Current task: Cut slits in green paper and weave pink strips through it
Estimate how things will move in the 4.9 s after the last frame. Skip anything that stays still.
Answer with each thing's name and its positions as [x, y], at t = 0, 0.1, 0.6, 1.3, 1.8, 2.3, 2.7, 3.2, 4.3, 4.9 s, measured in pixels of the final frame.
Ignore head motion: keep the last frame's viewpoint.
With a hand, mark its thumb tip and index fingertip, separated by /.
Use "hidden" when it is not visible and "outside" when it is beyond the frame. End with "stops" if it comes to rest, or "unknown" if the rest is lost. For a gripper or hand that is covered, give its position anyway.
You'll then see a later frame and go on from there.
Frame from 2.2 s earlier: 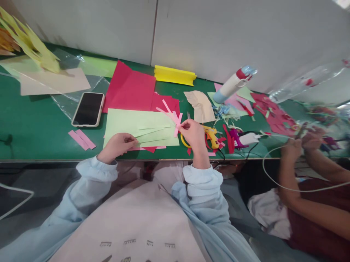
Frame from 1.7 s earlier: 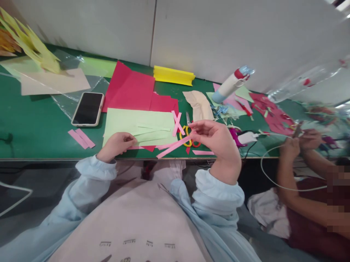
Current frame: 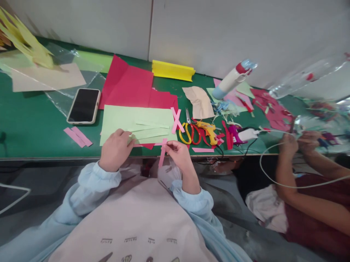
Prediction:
folded pink paper strip: [162, 154] [164, 153] [167, 153] [171, 151] [170, 151] [171, 152] [170, 153] [168, 155] [166, 156] [164, 157]
folded light green paper strip: [150, 135] [150, 135] [151, 140] [149, 139] [148, 145] [141, 145] [147, 147] [148, 148] [154, 144] [154, 145]
left hand: [133, 139]/[131, 135] [132, 140]/[131, 138] [132, 141]/[132, 141] [132, 138]/[130, 136] [127, 139]/[127, 138] [129, 140]/[128, 130] [150, 151]/[153, 149] [151, 149]/[152, 150] [154, 145]/[153, 147] [154, 146]/[152, 148]
right hand: [163, 145]/[164, 147] [164, 145]/[165, 147] [167, 145]/[168, 147] [173, 142]/[174, 142] [172, 142]/[173, 142] [172, 143]/[173, 144] [171, 146]/[172, 146] [169, 148]/[169, 149] [165, 151]/[165, 151] [163, 150]/[165, 152]

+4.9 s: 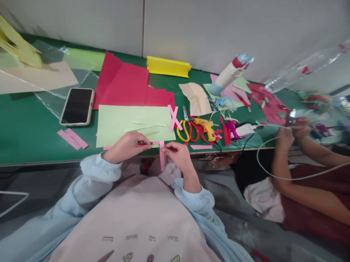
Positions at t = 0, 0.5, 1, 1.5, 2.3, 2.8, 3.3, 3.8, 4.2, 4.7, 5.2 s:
folded pink paper strip: [162, 156] [160, 157] [154, 155] [141, 160] [139, 154] [141, 139] [143, 142] [144, 152] [143, 149] [143, 156] [131, 156]
folded light green paper strip: [151, 144] [151, 145] [151, 145] [150, 146] [152, 138] [150, 127] [151, 127] [161, 127] [163, 133] [161, 132] [151, 142]
left hand: [151, 145]/[150, 148] [151, 147]/[150, 149] [153, 147]/[151, 149] [140, 147]/[137, 149] [136, 143]/[136, 139] [141, 135]/[135, 126] [142, 134]/[136, 127] [143, 140]/[141, 130] [145, 139]/[142, 137] [144, 139]/[141, 139] [134, 143]/[132, 145]
right hand: [160, 149]/[163, 150] [158, 151]/[159, 152] [153, 150]/[152, 151] [161, 145]/[161, 148] [170, 135]/[170, 137] [143, 143]/[142, 146] [143, 146]/[143, 150] [147, 135]/[144, 135] [147, 134]/[145, 135] [145, 137]/[146, 136] [159, 140]/[159, 139]

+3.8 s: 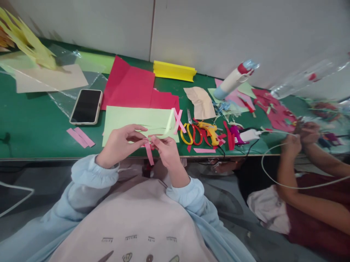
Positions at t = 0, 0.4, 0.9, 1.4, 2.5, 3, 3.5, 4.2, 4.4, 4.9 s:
folded pink paper strip: [149, 153] [148, 150] [147, 157] [136, 156] [123, 160] [122, 162] stops
folded light green paper strip: [166, 129] [168, 135] [166, 134] [155, 143] [146, 149] stops
folded light green paper strip: [154, 126] [154, 126] [154, 126] [154, 126] [153, 125] [153, 123] [161, 121] [159, 124] stops
left hand: [148, 141]/[146, 131] [151, 140]/[147, 138] [150, 140]/[146, 140] [140, 144]/[137, 146] [128, 148]/[127, 153] [127, 151]/[127, 155] [128, 150]/[127, 155] [128, 151]/[128, 152] [129, 151]/[129, 152] [127, 152]/[126, 157]
right hand: [152, 136]/[149, 136] [153, 135]/[150, 136] [150, 138]/[151, 137] [163, 141]/[164, 141] [167, 128]/[167, 126] [167, 129]/[167, 129] [169, 130]/[169, 122] [167, 136]/[162, 134] [180, 125]/[180, 125] [177, 121]/[179, 122]

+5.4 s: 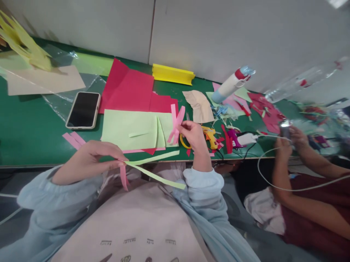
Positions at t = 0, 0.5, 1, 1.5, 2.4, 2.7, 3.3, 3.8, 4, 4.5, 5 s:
folded pink paper strip: [124, 176] [127, 162] [126, 162] [129, 162] [136, 158] [136, 159] [137, 156] [139, 154] stops
folded pink paper strip: [176, 125] [172, 138] [173, 141] [166, 137] [149, 143] [152, 146] [145, 156] [145, 157] stops
folded pink paper strip: [177, 124] [175, 131] [175, 130] [175, 130] [175, 130] [175, 130] [175, 130] [175, 130] [175, 130] hidden hidden
folded light green paper strip: [153, 167] [151, 150] [151, 151] [153, 149] [156, 146] [158, 147] [155, 140] [156, 138] stops
left hand: [121, 163]/[128, 164] [132, 150]/[130, 152] [133, 149]/[131, 150] [134, 148]/[132, 150] [142, 145]/[142, 146] [144, 145]/[143, 147] [145, 141]/[142, 144] [145, 139]/[144, 142] [145, 139]/[145, 142] [146, 138]/[145, 140] [146, 138]/[145, 138]
right hand: [176, 125]/[178, 128] [170, 134]/[168, 137] [169, 137]/[167, 138] [158, 140]/[157, 139] [144, 142]/[145, 143] [149, 131]/[151, 131] [146, 141]/[145, 140] [147, 137]/[146, 138] [149, 137]/[147, 138] stops

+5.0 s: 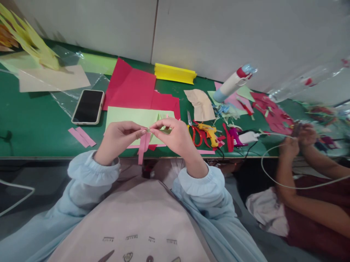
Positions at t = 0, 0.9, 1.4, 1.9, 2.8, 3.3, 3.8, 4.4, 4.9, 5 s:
folded pink paper strip: [141, 150] [139, 151] [142, 153] [141, 152] [142, 154] [122, 161] [122, 160] [120, 153] [124, 153] [124, 153]
folded pink paper strip: [147, 142] [146, 147] [147, 150] [145, 150] [146, 150] [127, 159] [127, 158] [126, 151] [130, 151] [130, 151]
folded pink paper strip: hidden hidden hidden hidden hidden [172, 131] [171, 129] [183, 139] [168, 147] [167, 147]
folded light green paper strip: [158, 131] [156, 131] [155, 135] [153, 135] [153, 137] [147, 146] [147, 145] [145, 141] [149, 138] [149, 138]
left hand: [147, 132]/[146, 133] [146, 131]/[144, 132] [148, 135]/[146, 136] [147, 132]/[144, 135] [148, 137]/[146, 138] [131, 145]/[129, 147] [130, 143]/[129, 146] [124, 138]/[123, 140] [128, 136]/[126, 138] [127, 136]/[126, 138]
right hand: [150, 129]/[150, 131] [150, 129]/[150, 131] [147, 130]/[148, 132] [152, 133]/[153, 136] [149, 134]/[151, 137] [177, 128]/[176, 129] [170, 136]/[164, 138] [183, 131]/[183, 129] [171, 137]/[171, 135] [172, 137]/[171, 135]

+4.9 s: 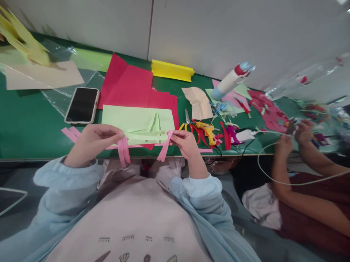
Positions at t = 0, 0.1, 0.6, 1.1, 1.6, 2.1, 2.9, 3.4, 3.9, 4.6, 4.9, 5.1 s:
folded pink paper strip: [121, 154] [121, 154] [120, 153] [119, 152] [120, 153] [124, 152] [126, 150] [128, 149] [134, 147] stops
folded pink paper strip: [126, 151] [126, 151] [125, 150] [124, 150] [125, 150] [127, 150] [130, 148] [131, 146] [138, 145] stops
folded pink paper strip: [165, 146] [165, 146] [166, 147] [164, 146] [160, 146] [156, 149] [152, 143] [152, 142] [144, 143] [143, 144] stops
folded light green paper strip: [146, 138] [146, 138] [145, 137] [145, 136] [145, 136] [146, 135] [146, 131] [147, 129] [154, 129] stops
left hand: [124, 136]/[122, 138] [124, 136]/[122, 138] [122, 134]/[120, 137] [122, 135]/[121, 137] [122, 134]/[122, 136] [129, 132]/[126, 135] [129, 131]/[128, 133] [129, 128]/[127, 130] [137, 130]/[137, 131] [140, 131]/[138, 133] stops
right hand: [169, 136]/[169, 134] [169, 136]/[168, 134] [170, 137]/[168, 135] [168, 136]/[167, 134] [164, 135]/[163, 134] [168, 129]/[160, 132] [156, 126]/[157, 126] [156, 127]/[157, 126] [145, 125]/[148, 124] [145, 128]/[147, 128] [145, 130]/[146, 127] [146, 130]/[146, 130]

